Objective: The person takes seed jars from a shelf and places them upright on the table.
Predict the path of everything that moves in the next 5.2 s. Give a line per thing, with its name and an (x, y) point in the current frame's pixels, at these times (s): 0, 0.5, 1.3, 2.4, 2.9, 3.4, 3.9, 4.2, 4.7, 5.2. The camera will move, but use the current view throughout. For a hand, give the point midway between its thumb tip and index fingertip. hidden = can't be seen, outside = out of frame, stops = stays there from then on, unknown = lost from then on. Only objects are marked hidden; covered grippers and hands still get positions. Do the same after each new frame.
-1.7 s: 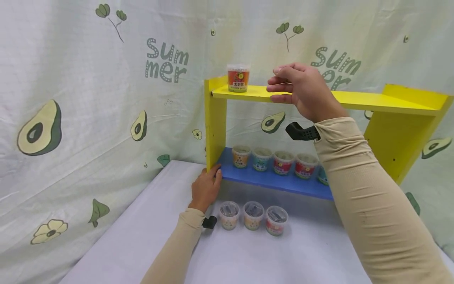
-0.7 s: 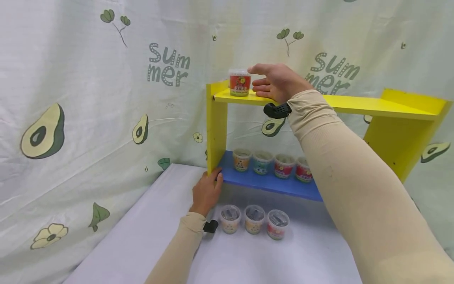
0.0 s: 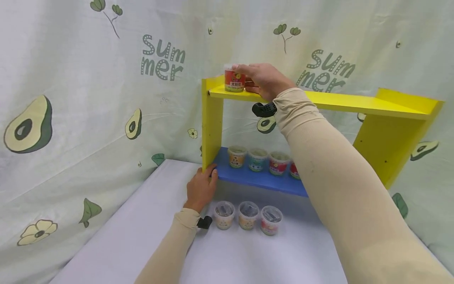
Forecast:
red-label seed jar: (235, 78) (235, 79) (248, 74) (280, 74) (283, 75) (291, 73) (309, 78) (315, 95) (319, 118) (320, 143)
right hand: (234, 68) (235, 66) (248, 59) (281, 59) (285, 59) (294, 56) (318, 62) (323, 78) (327, 103) (328, 132)

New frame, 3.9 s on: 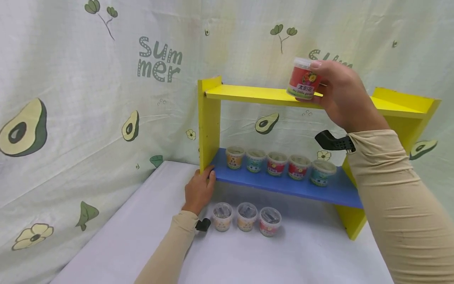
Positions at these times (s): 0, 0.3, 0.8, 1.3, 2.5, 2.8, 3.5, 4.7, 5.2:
red-label seed jar: (304, 79) (310, 96) (315, 119) (316, 145) (319, 181) (319, 186) (312, 201) (307, 223) (300, 226)
right hand: (312, 62) (318, 79) (322, 104) (324, 133) (326, 173) (327, 178) (319, 191) (310, 217) (303, 220)

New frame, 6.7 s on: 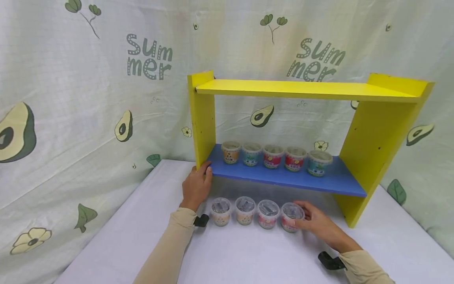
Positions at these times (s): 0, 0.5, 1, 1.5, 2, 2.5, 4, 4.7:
right hand: (295, 213) (299, 209) (314, 201) (327, 177) (339, 170) (341, 165) (330, 154) (325, 156)

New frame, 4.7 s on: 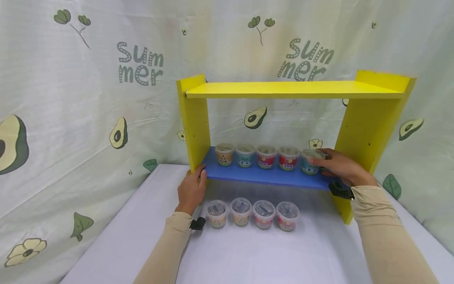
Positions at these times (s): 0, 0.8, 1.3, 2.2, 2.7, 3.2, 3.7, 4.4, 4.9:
teal-label seed jar: (311, 162) (314, 162) (319, 161) (321, 162) (324, 162) (326, 170) (324, 178) (328, 189) (327, 198)
right hand: (318, 155) (322, 155) (325, 153) (328, 155) (331, 155) (335, 164) (333, 171) (336, 183) (334, 193)

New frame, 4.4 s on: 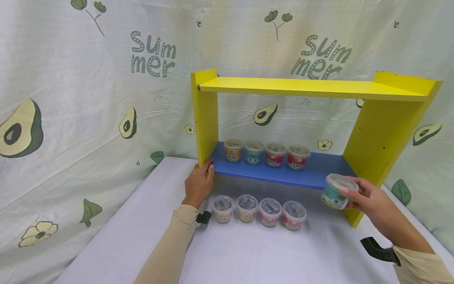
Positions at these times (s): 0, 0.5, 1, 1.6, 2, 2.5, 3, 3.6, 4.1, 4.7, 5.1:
teal-label seed jar: (338, 192) (337, 201) (331, 212) (324, 222) (322, 221) (320, 222) (320, 223) (320, 223) (318, 221) stops
right hand: (346, 185) (344, 195) (339, 206) (331, 217) (328, 218) (328, 219) (327, 220) (326, 219) (325, 218) (328, 215) (336, 205)

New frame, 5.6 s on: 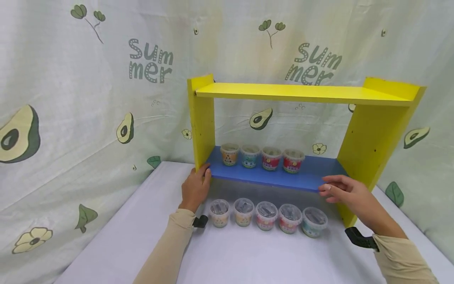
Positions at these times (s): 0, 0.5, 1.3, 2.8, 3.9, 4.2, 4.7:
red-label seed jar: (293, 161) (293, 161) (293, 161) (295, 161) (305, 161) (306, 165) (303, 167)
right hand: (329, 184) (317, 167) (305, 152) (298, 155) (311, 156) (313, 159) (309, 161)

